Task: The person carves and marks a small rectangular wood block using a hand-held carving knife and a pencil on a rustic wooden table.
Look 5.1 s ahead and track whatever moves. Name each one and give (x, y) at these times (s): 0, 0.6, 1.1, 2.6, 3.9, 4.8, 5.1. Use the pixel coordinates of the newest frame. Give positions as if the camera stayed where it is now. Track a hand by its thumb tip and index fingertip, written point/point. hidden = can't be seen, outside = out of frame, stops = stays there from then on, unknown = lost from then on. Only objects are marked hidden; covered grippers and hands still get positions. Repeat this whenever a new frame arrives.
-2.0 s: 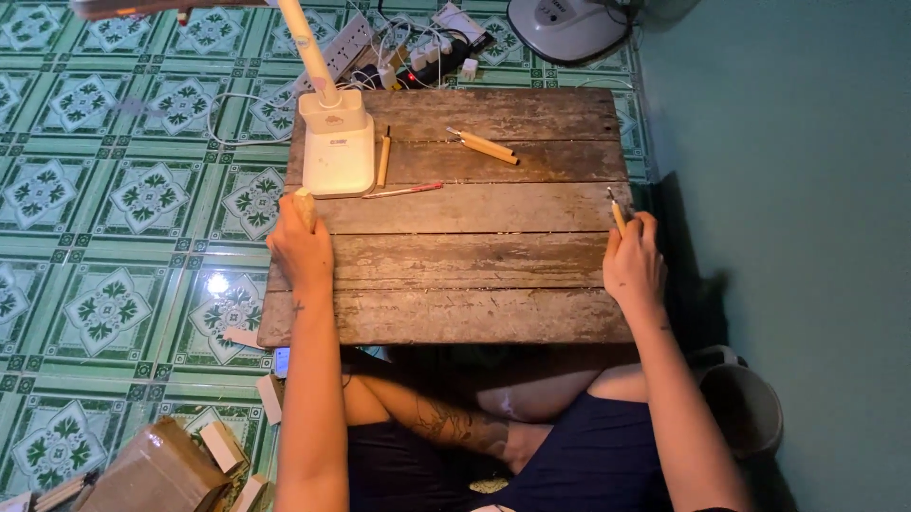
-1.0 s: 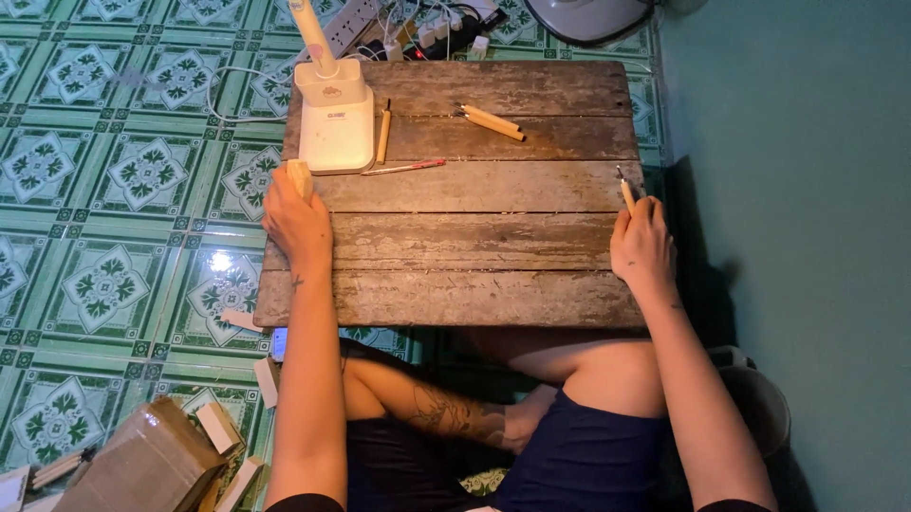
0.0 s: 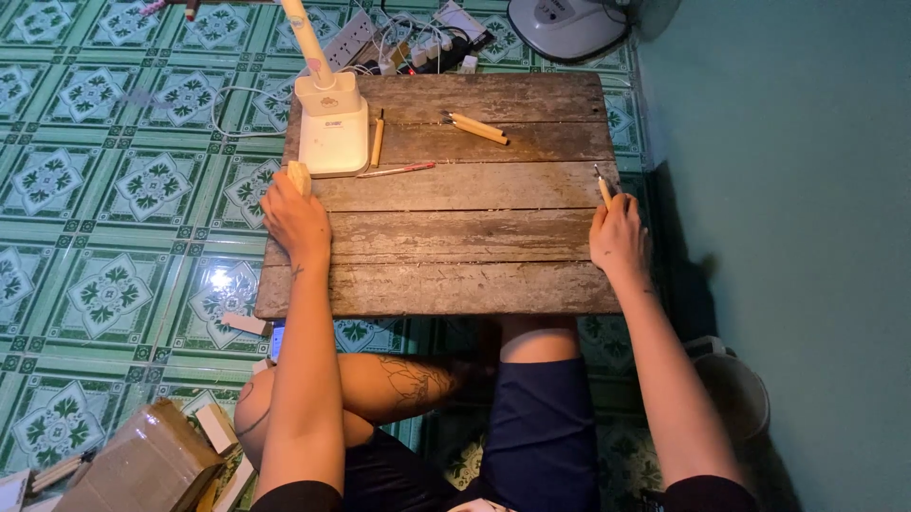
small pale wood block: (299, 176) (299, 176) (299, 176) (308, 194) (310, 206) (394, 151) (376, 138)
wooden-handled carving knife: (604, 191) (605, 189) (604, 189) (619, 205) (628, 214) (469, 123) (421, 124)
wooden-handled carving chisel: (480, 132) (480, 132) (480, 132) (480, 132) (480, 132) (470, 127) (443, 168)
rustic wooden plank table: (446, 189) (445, 188) (444, 189) (455, 199) stops
left hand: (307, 199)/(289, 177) (307, 198)/(285, 180) (307, 198)/(288, 182) (310, 215)/(297, 202) (312, 227)/(299, 204) (384, 169)/(382, 146) (380, 159)/(370, 126)
right hand: (603, 207)/(613, 210) (604, 207)/(615, 210) (604, 203)/(614, 204) (618, 218)/(628, 227) (621, 232)/(638, 236) (474, 147)/(485, 138) (428, 153)/(433, 139)

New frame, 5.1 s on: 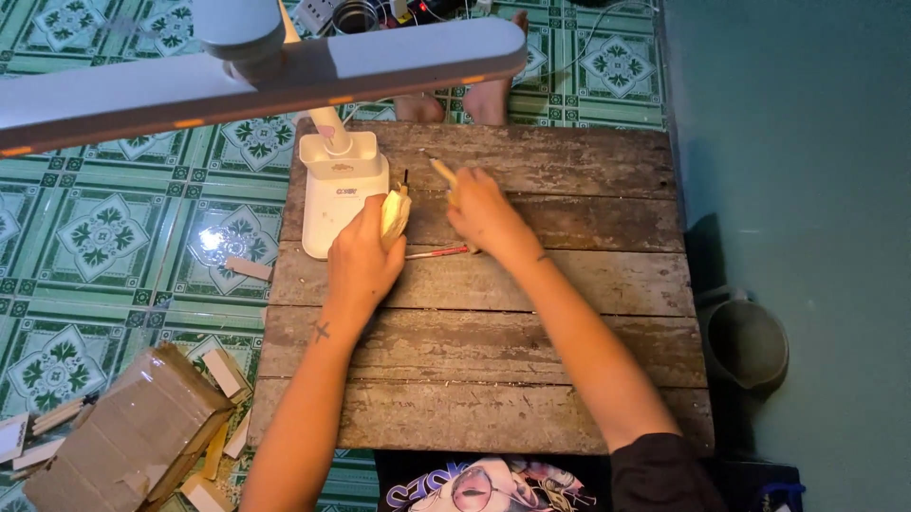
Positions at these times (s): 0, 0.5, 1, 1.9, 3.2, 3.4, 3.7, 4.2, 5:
small pale wood block: (394, 215) (385, 223) (446, 229) (486, 238) stops
wooden-handled carving knife: (444, 172) (430, 180) (524, 218) (520, 259) (516, 246) (514, 251) (522, 260) stops
wooden-handled carving chisel: (471, 245) (416, 235) (418, 233) stops
left hand: (398, 239)/(388, 201) (406, 229)/(386, 203) (468, 238)/(443, 220) (525, 263)/(502, 212) (521, 245)/(502, 238) (528, 259)/(503, 223) (532, 268)/(505, 223) (537, 258)/(504, 234) (530, 265)/(503, 233)
right hand: (451, 208)/(457, 190) (421, 214)/(434, 209) (532, 235)/(531, 257) (529, 275)/(521, 262) (522, 268)/(524, 244) (521, 273)/(523, 253) (532, 279)/(528, 262) (536, 275)/(534, 258) (526, 275)/(528, 253)

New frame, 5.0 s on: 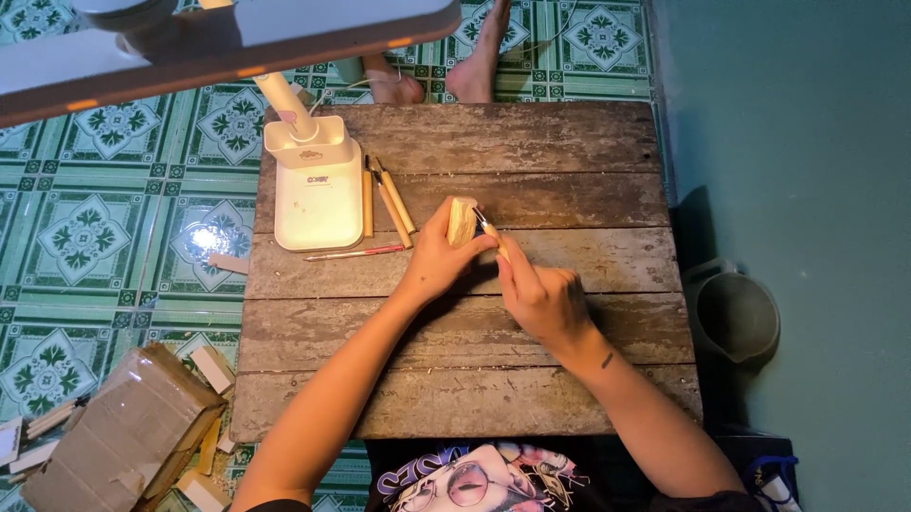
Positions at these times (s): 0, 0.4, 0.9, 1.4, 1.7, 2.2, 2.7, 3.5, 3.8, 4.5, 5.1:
small pale wood block: (461, 222) (466, 223) (467, 223) (463, 221) (465, 221) (466, 221) (464, 220) (466, 221) (471, 225) (471, 223) (482, 229)
wooden-handled carving knife: (492, 235) (495, 237) (498, 237) (497, 235) (498, 237) (502, 238) (502, 233) (492, 240) (505, 245) (508, 243) (526, 250)
left hand: (504, 244)/(479, 213) (507, 241)/(480, 215) (510, 243)/(484, 213) (505, 239)/(476, 215) (509, 239)/(476, 221) (514, 235)/(470, 235) (508, 230)/(471, 230) (502, 244)/(484, 199) (510, 244)/(488, 214) (512, 238)/(483, 206) (521, 247)/(486, 231)
right hand: (499, 253)/(500, 231) (507, 254)/(502, 233) (508, 257)/(507, 237) (507, 256)/(504, 235) (508, 256)/(501, 236) (510, 253)/(509, 233) (508, 250)/(508, 226) (503, 262)/(494, 237) (512, 260)/(506, 242) (510, 258)/(506, 242) (534, 260)/(522, 249)

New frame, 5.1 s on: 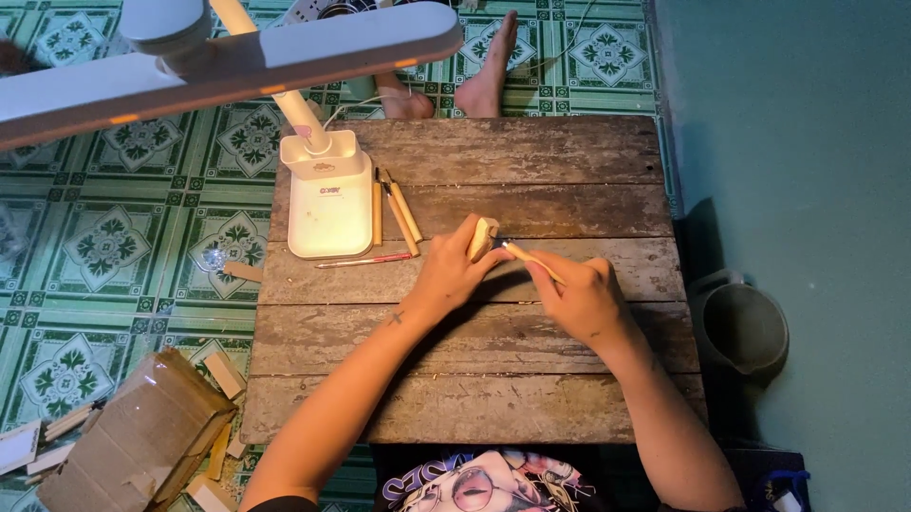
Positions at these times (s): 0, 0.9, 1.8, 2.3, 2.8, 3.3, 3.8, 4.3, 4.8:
small pale wood block: (483, 236) (481, 235) (453, 234) (451, 229) (461, 228) (481, 238) (481, 239) (479, 241) (458, 245)
wooden-handled carving knife: (525, 256) (526, 254) (476, 241) (459, 226) (492, 217) (506, 214) (506, 214) (505, 217) (487, 229)
left hand: (520, 253)/(487, 238) (518, 246)/(482, 245) (420, 205)/(453, 212) (433, 208)/(470, 217) (440, 209)/(474, 201) (382, 251)/(363, 215) (366, 271)/(354, 231) (420, 271)/(419, 234) (441, 216)/(462, 201)
right hand: (533, 265)/(522, 255) (535, 263)/(522, 256) (483, 260)/(474, 230) (476, 255)/(460, 222) (468, 234)/(491, 243) (483, 232)/(500, 239) (483, 235)/(496, 236) (482, 239)/(500, 238) (484, 240)/(482, 253)

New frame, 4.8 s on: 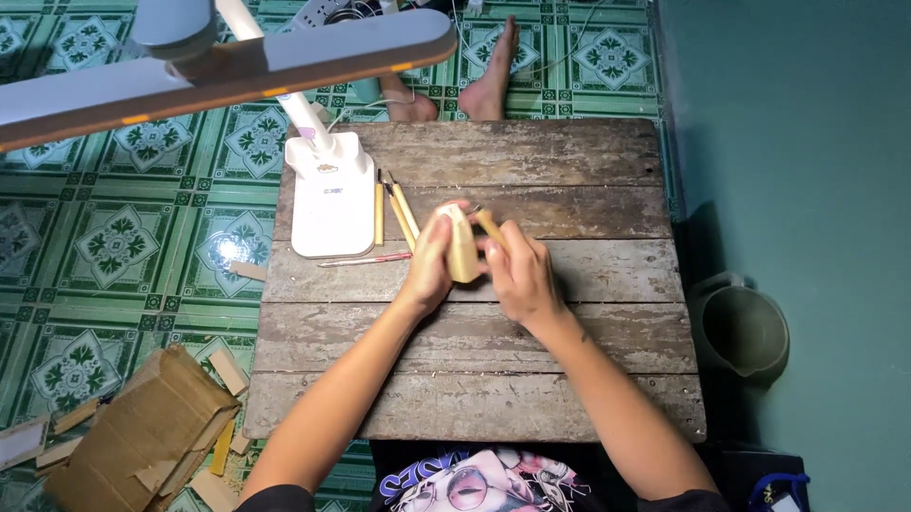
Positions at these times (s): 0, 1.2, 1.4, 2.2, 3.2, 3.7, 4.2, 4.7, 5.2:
small pale wood block: (460, 243) (450, 228) (450, 227) (451, 230) (452, 227) (454, 229) (453, 227) (449, 225) (446, 222)
left hand: (443, 214)/(464, 200) (481, 234)/(470, 217) (475, 231)/(469, 216) (485, 240)/(472, 214) (480, 233)/(471, 216) (474, 221)/(472, 235) (482, 231)/(474, 215) (472, 221)/(470, 225) (477, 232)/(458, 196)
right hand: (485, 237)/(483, 250) (492, 250)/(479, 226) (487, 248)/(478, 222) (497, 253)/(481, 230) (495, 251)/(480, 229) (480, 248)/(476, 218) (495, 251)/(480, 228) (492, 246)/(479, 221) (496, 249)/(476, 228)

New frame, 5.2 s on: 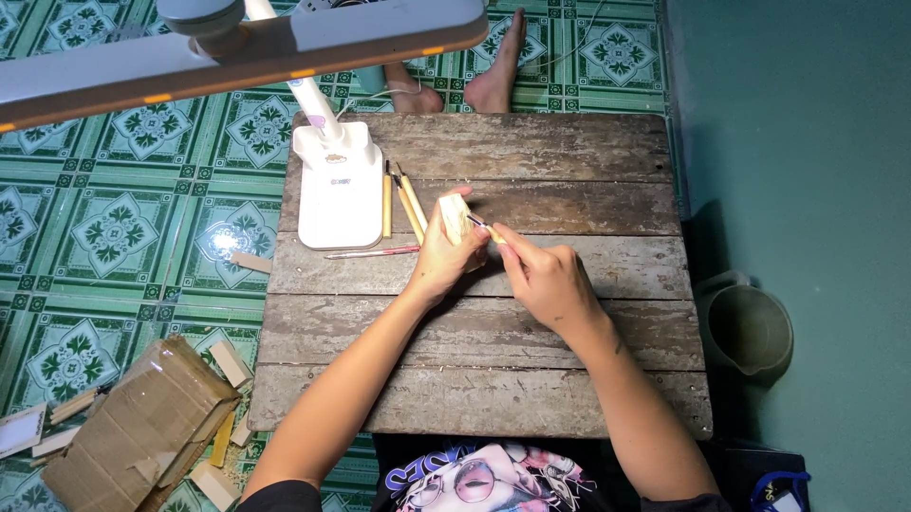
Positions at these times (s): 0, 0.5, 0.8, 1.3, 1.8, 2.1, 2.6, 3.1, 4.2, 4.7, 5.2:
wooden-handled carving knife: (491, 232) (480, 243) (472, 246) (478, 236) (480, 247) (471, 242) (467, 234) (480, 248) (472, 237) (469, 235) (480, 246)
left hand: (486, 229)/(467, 192) (479, 227)/(453, 181) (480, 229)/(450, 182) (487, 225)/(477, 192) (490, 227)/(462, 185) (482, 223)/(464, 187) (478, 217)/(471, 191) stops
right hand: (506, 247)/(487, 224) (490, 260)/(476, 234) (480, 264)/(476, 235) (478, 257)/(482, 228) (482, 264)/(482, 234) (475, 263)/(476, 233) (469, 256)/(471, 225) (485, 262)/(485, 236) (471, 261)/(473, 232) (474, 261)/(476, 230) (486, 261)/(483, 233)

